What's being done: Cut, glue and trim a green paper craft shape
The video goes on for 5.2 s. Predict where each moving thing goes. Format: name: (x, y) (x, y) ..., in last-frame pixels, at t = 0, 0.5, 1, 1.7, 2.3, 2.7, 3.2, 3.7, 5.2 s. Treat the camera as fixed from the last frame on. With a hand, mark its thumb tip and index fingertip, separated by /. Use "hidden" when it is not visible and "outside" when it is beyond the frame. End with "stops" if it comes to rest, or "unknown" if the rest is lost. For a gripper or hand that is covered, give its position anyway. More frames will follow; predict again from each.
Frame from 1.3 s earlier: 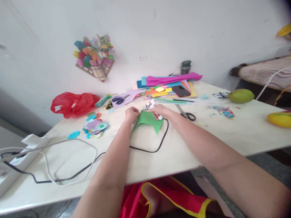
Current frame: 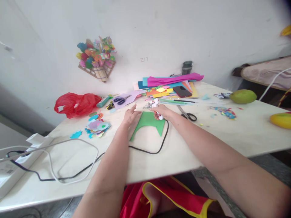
green paper piece: (148, 119) (148, 118) (148, 118) (149, 117) (150, 113) (146, 114) (145, 113) (144, 115) (143, 112)
left hand: (137, 112)/(140, 109) (141, 113)/(144, 113) (138, 113)/(137, 104) (139, 113)/(141, 105) (137, 114)/(136, 104) (136, 114)/(137, 106) (136, 114)/(137, 107) (136, 120)/(136, 120) (137, 121)/(136, 121)
right hand: (150, 110)/(153, 112) (150, 108)/(152, 109) (150, 108)/(152, 109) (149, 107)/(152, 109) (151, 105)/(152, 106) (146, 109)/(148, 110) (146, 106)/(148, 107) (149, 113)/(154, 116) (147, 116)/(155, 118)

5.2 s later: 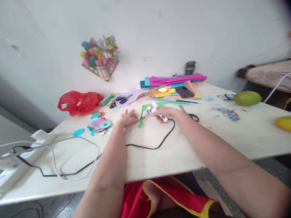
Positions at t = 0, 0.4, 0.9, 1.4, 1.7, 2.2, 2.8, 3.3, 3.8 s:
white hot glue gun: (153, 109) (154, 109) (154, 107) (155, 106) (153, 108) (153, 108) (153, 106) (157, 103) (157, 104)
left hand: (139, 120)/(138, 120) (140, 120)/(138, 120) (138, 118)/(137, 117) (139, 118)/(137, 117) (140, 117)/(137, 117) (140, 117)/(137, 116) (140, 117)/(137, 116) (138, 114)/(138, 111) (140, 113)/(137, 108)
right hand: (149, 116)/(156, 118) (150, 115)/(157, 118) (150, 112)/(157, 115) (149, 112)/(155, 115) (148, 113)/(154, 117) (147, 113)/(154, 116) (148, 111)/(154, 114) (151, 106)/(154, 110) (150, 107)/(153, 110)

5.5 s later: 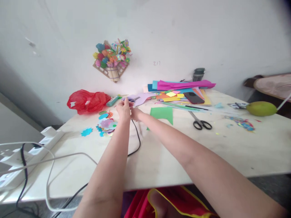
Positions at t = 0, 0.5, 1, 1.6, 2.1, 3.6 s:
left hand: (126, 97)/(129, 102) (148, 118)/(144, 109) (147, 117)/(143, 108) (150, 118)/(145, 109) (149, 117)/(152, 116) (153, 118)/(152, 119)
right hand: (129, 116)/(130, 116) (154, 115)/(150, 113) (152, 117)/(149, 119) (152, 111)/(149, 105) (153, 111)/(152, 104) (155, 110)/(154, 104)

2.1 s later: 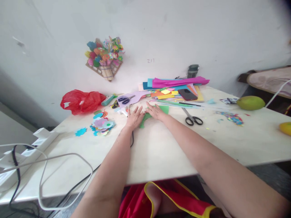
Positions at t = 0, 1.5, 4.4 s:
left hand: (143, 115)/(146, 114) (146, 116)/(146, 117) (145, 119)/(141, 111)

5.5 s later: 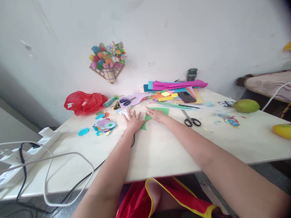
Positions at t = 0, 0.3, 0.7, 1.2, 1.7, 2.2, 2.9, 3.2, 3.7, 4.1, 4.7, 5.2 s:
right hand: (146, 112)/(146, 107) (146, 113)/(146, 107) (147, 113)/(145, 107) (148, 112)/(145, 108) (149, 110)/(145, 106) (146, 116)/(142, 112) (147, 113)/(143, 110) (143, 120)/(139, 116) (147, 113)/(144, 108) (143, 118)/(140, 114) (150, 111)/(149, 106) (149, 116)/(147, 113)

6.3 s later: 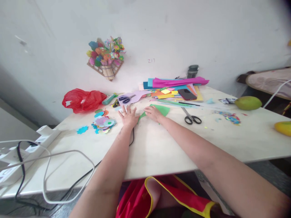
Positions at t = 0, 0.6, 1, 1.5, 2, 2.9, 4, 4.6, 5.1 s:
green paper piece: (154, 110) (154, 110) (154, 110) (154, 110) (154, 110) (154, 110) (151, 117) stops
right hand: (145, 112)/(142, 111) (144, 115)/(141, 114) (142, 119)/(140, 117) (146, 114)/(144, 111) (145, 112)/(144, 108) (145, 113)/(144, 111) (147, 113)/(146, 111) (150, 106)/(149, 102) (146, 105)/(147, 106)

